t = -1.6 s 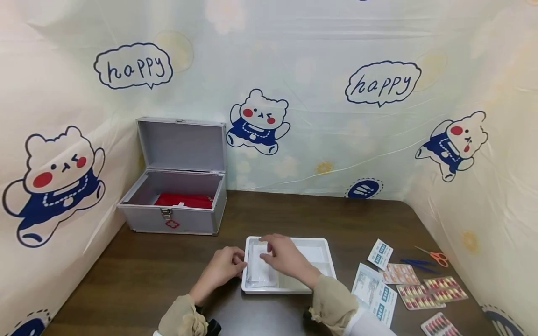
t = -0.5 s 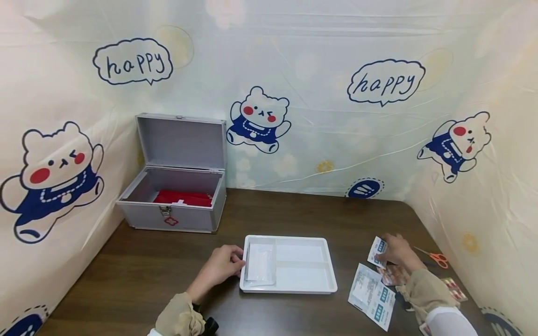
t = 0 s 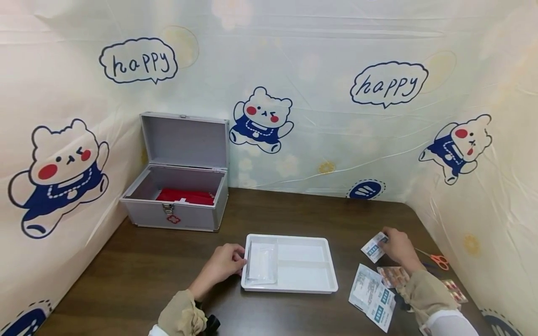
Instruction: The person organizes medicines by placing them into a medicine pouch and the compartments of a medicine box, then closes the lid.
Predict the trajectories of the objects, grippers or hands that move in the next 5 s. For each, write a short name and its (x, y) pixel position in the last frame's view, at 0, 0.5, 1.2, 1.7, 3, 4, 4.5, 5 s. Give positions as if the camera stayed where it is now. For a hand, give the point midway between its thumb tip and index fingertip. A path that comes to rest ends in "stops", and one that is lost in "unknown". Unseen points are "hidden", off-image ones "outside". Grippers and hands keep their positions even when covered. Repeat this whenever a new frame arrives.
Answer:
small white and blue bandage packet: (376, 246) (354, 234) (283, 252) (260, 259) stops
large pale printed dressing packet: (366, 288) (366, 288) (366, 288) (366, 288) (367, 289) (364, 267) (344, 258) (283, 253)
right hand: (374, 240) (350, 229) (275, 245) (251, 250) (357, 275) (360, 256) (336, 245) (275, 241)

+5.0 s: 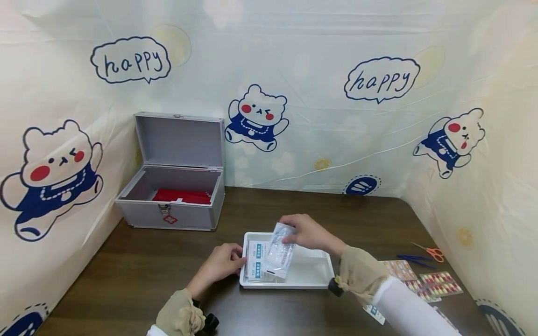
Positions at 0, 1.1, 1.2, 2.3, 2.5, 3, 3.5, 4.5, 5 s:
large pale printed dressing packet: (280, 250) (262, 258) stops
small white and blue bandage packet: (374, 313) (374, 313) (374, 313) (374, 313) (374, 313) (378, 294) (379, 299) (346, 271) (310, 261)
right hand: (272, 238) (248, 242) (249, 242) (322, 248) (352, 264) (368, 300) (368, 300) (338, 266) (305, 255)

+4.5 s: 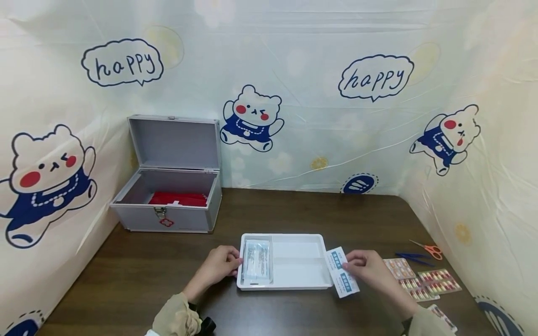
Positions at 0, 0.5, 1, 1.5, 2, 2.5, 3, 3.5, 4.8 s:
small white and blue bandage packet: (341, 272) (306, 261) (274, 255) (256, 258) stops
blister pack of orange pills: (398, 268) (398, 268) (398, 268) (398, 268) (398, 268) (398, 268) (393, 269) (389, 258) (306, 268)
right hand: (335, 267) (302, 255) (271, 249) (255, 250) (290, 256) (390, 269) (381, 266) (379, 259) (294, 261)

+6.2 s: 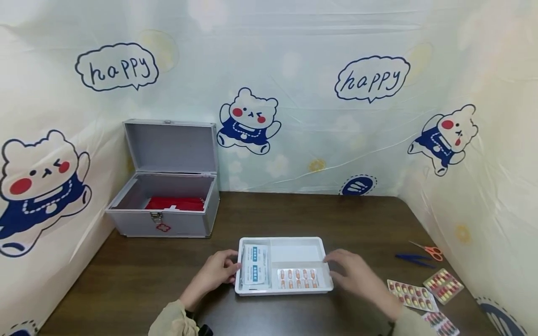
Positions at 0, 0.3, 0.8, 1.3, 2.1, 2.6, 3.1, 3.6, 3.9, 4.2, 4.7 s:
blister pack of red and yellow capsules: (413, 295) (413, 295) (409, 293) (394, 283) (339, 274) (312, 273) (299, 277) stops
right hand: (321, 269) (372, 279) (409, 297) (391, 283) (330, 267) (305, 266) (294, 273) (323, 269) (378, 272) (424, 285) (431, 285)

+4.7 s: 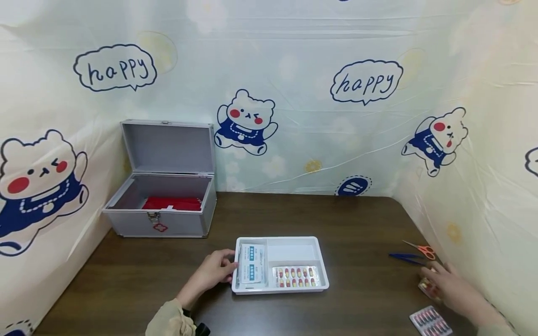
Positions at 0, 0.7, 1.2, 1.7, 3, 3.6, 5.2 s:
blister pack of red and yellow capsules: (431, 287) (430, 284) (412, 283) (385, 281) (310, 264) (292, 272) (292, 275)
right hand: (424, 284) (419, 283) (392, 267) (370, 268) (297, 259) (278, 269) (417, 319)

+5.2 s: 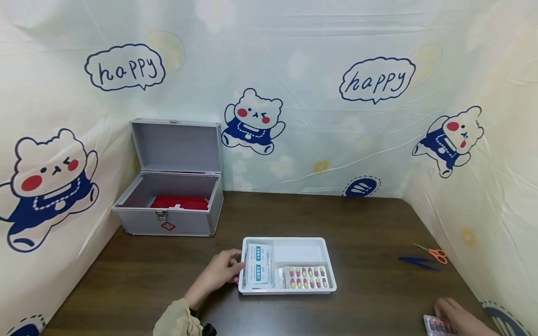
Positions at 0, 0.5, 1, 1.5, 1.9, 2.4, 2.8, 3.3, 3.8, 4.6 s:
blister pack of red and dark capsules: (439, 327) (423, 318) (407, 313) (386, 301) (361, 288) (328, 277) (310, 277) stops
blue plastic tweezers: (418, 261) (418, 261) (418, 261) (418, 261) (418, 261) (418, 261) (418, 261) (418, 261) (417, 260) (393, 257)
right hand: (428, 324) (412, 316) (395, 305) (372, 295) (348, 279) (314, 268) (297, 271) (349, 253) (413, 260) (387, 263)

